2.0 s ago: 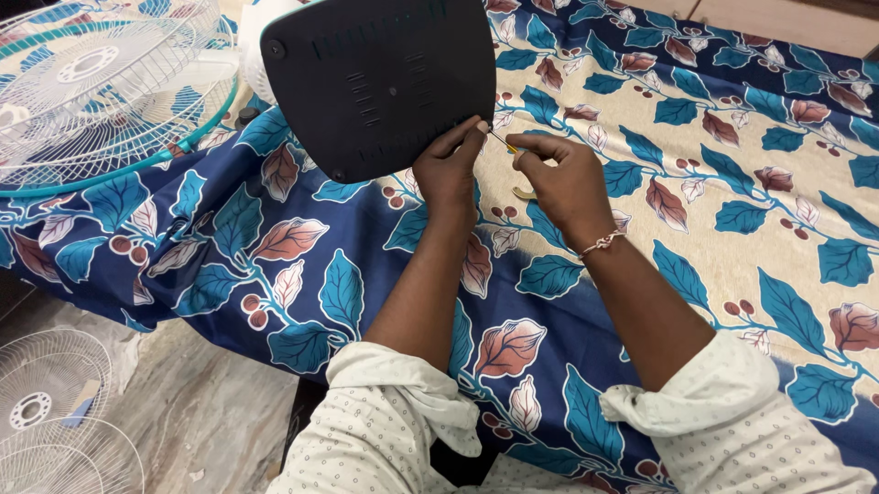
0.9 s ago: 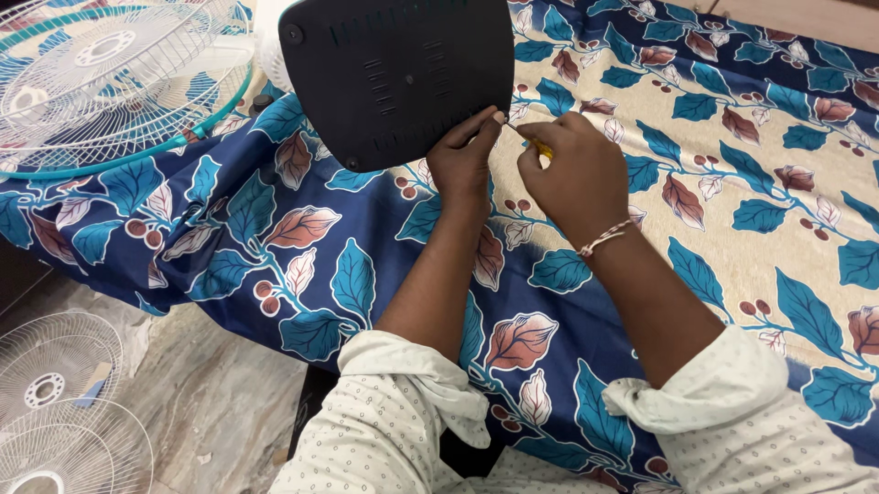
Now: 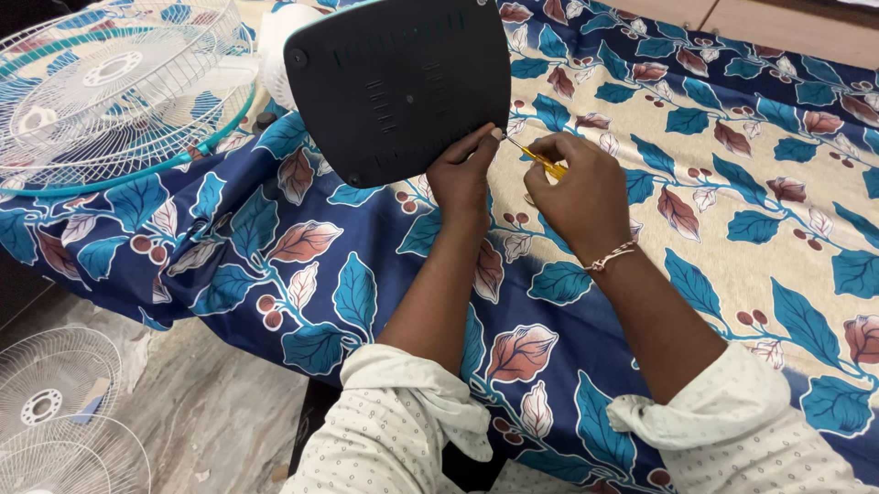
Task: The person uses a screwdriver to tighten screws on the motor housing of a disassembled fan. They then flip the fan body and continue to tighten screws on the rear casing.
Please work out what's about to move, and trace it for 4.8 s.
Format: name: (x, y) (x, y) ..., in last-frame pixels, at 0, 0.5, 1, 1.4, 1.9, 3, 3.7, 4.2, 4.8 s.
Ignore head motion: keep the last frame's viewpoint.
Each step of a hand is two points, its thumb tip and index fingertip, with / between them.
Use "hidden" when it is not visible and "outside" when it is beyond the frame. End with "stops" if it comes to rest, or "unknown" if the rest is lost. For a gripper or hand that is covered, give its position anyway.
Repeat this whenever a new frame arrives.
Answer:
yellow-handled screwdriver: (541, 161) (538, 160) (535, 164) (526, 155) (528, 153) (532, 156) (529, 156) (524, 155) (530, 167)
right hand: (536, 167)/(536, 151) (537, 167)/(531, 152) (527, 172)/(537, 156) (532, 159)/(530, 177) (532, 157)/(535, 176) (530, 163)/(539, 156) (523, 162)/(537, 157) (521, 161)/(534, 156) (528, 154)/(524, 162)

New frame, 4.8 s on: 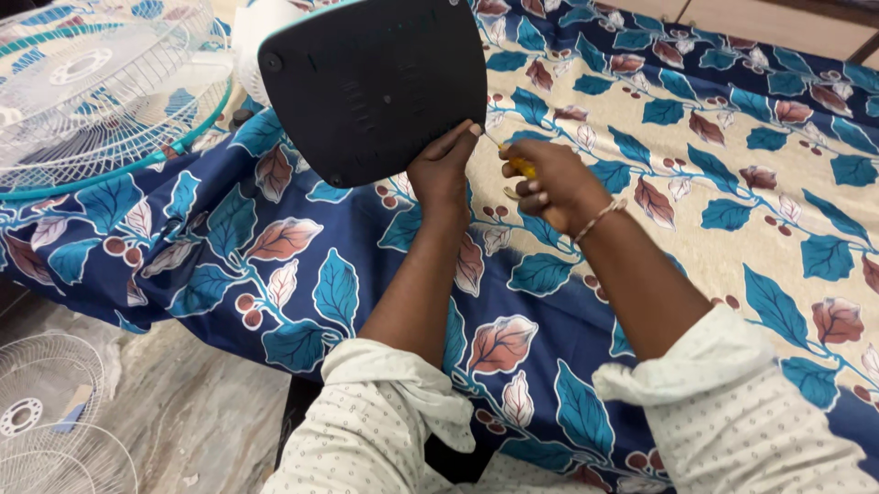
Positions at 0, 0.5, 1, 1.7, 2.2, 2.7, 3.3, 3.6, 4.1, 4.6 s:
yellow-handled screwdriver: (514, 159) (503, 143) (507, 142) (503, 139) (508, 149) (505, 151) (501, 150) (507, 153) (503, 162) (501, 160)
right hand: (511, 146)/(507, 155) (502, 145)/(508, 144) (503, 144)/(510, 142) (505, 143)/(521, 138) (514, 138)/(515, 159) (510, 145)/(507, 169) (501, 148)/(510, 170) (501, 160)/(512, 154) (503, 157)/(500, 174) (503, 162)/(513, 168)

